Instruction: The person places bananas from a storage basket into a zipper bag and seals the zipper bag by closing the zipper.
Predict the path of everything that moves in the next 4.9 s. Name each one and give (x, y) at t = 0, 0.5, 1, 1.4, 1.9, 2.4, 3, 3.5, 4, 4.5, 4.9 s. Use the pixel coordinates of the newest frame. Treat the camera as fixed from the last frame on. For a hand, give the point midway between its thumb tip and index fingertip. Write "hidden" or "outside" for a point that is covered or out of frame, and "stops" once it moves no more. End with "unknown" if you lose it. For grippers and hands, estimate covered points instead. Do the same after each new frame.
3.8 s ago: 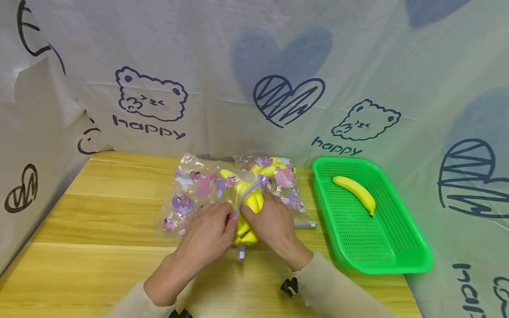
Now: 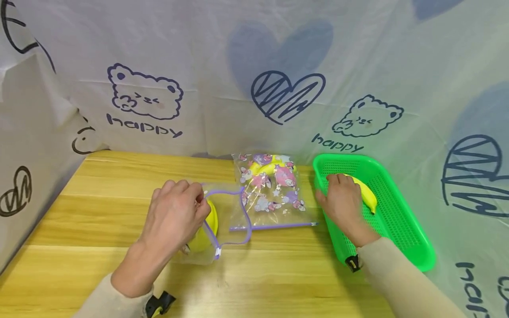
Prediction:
clear printed zipper bag with purple zip: (211, 223) (211, 223) (211, 224) (210, 225) (209, 225) (210, 226) (209, 226) (209, 227) (205, 229) (196, 232) (194, 232)
single yellow banana: (365, 192) (351, 182) (354, 183) (351, 182) (350, 187) (348, 193) (350, 180) (306, 186) (254, 231) (232, 234) (224, 240)
left hand: (200, 201) (201, 204) (201, 205) (201, 205) (200, 206) (201, 207) (202, 207) (203, 207) (207, 209) (216, 215) (221, 221)
right hand: (319, 183) (345, 180) (355, 184) (349, 186) (349, 191) (345, 197) (346, 185) (305, 189) (257, 228) (231, 222) (228, 218)

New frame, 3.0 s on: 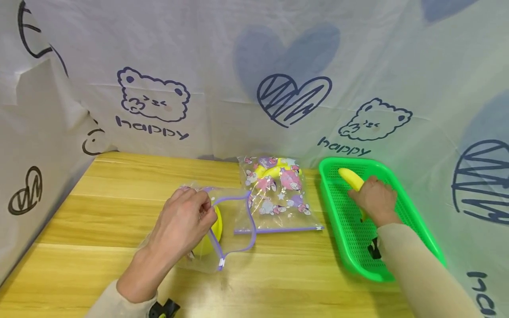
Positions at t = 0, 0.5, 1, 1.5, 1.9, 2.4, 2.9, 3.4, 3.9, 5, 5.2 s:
clear printed zipper bag with purple zip: (214, 228) (214, 229) (210, 231) (201, 234) (199, 233) (198, 232) (201, 230) (206, 230) (211, 227) (217, 228) (217, 229)
single yellow banana: (356, 184) (311, 189) (258, 234) (236, 236) (228, 242) (226, 234) (223, 226) (223, 226) (218, 218) (217, 229) (216, 234)
bunch of yellow bananas: (210, 234) (210, 234) (210, 234) hidden hidden hidden hidden hidden (198, 245) (211, 256) (212, 257)
left hand: (207, 209) (208, 209) (211, 211) (221, 217) (225, 223) (222, 216) (211, 208) (211, 207) (205, 202) (218, 201) (224, 208)
right hand: (352, 189) (311, 192) (261, 231) (236, 224) (233, 220) (229, 219) (241, 223) (250, 234) (242, 215) (232, 195) (232, 192)

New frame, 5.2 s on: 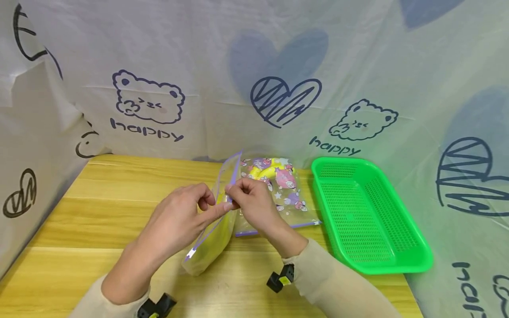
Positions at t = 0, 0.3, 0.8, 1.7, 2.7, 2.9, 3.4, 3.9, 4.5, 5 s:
clear printed zipper bag with purple zip: (213, 226) (213, 228) (212, 226) (195, 230) (235, 233) (235, 233) (234, 231) (234, 230) (234, 235) (229, 236)
single yellow banana: (212, 231) (216, 236) (210, 234) (196, 231) (238, 231) (237, 231) (237, 230) (237, 229) hidden hidden
bunch of yellow bananas: (208, 251) (205, 252) (206, 249) (196, 256) (233, 256) (233, 255) (232, 254) (232, 253) (231, 252) (222, 253)
left hand: (220, 206) (213, 214) (207, 213) (157, 205) (176, 208) (174, 208) (173, 207) stops
right hand: (227, 191) (226, 189) (243, 162) (241, 197) (287, 201) (286, 200) (275, 199) (261, 196) (198, 198) (177, 201)

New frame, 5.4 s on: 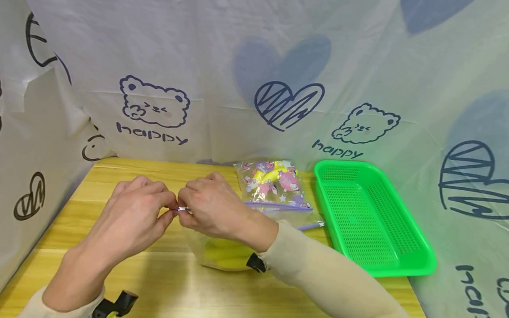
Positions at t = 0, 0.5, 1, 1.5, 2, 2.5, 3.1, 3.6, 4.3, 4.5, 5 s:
clear printed zipper bag with purple zip: (235, 239) (237, 239) (238, 239) (237, 236) (235, 236) (235, 237) (233, 234) (232, 233) (208, 223) (192, 204) (189, 211)
single yellow banana: hidden hidden hidden (238, 236) (237, 235) (236, 236) (235, 234) (234, 232) (214, 223) (199, 205) hidden
bunch of yellow bananas: (227, 256) (234, 257) (235, 258) (236, 257) (233, 257) (232, 259) (230, 256) (230, 255) (210, 246) (194, 227) hidden
left hand: (177, 210) (181, 208) (178, 210) (172, 211) (167, 210) (167, 211) (168, 208) (167, 206) (142, 192) (127, 176) (128, 213)
right hand: (188, 207) (201, 203) (206, 208) (249, 207) (284, 206) (289, 207) (288, 201) (288, 199) (266, 188) (250, 174) (243, 203)

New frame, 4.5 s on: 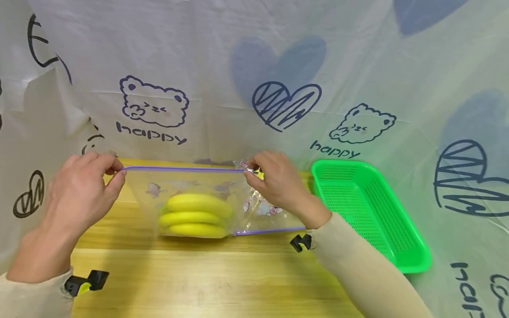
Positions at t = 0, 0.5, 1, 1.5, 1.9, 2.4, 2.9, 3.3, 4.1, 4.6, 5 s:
clear printed zipper bag with purple zip: (191, 201) (187, 209) (190, 232) (189, 240) (188, 248) (190, 238) (189, 210) (194, 196) stops
left hand: (127, 174) (127, 210) (152, 260) (182, 246) (180, 251) (179, 240) (180, 211) (180, 196) (177, 214) (174, 229) (178, 228)
right hand: (248, 172) (241, 202) (235, 241) (222, 255) (218, 257) (213, 246) (208, 219) (208, 206) (250, 209) (279, 223) (278, 226)

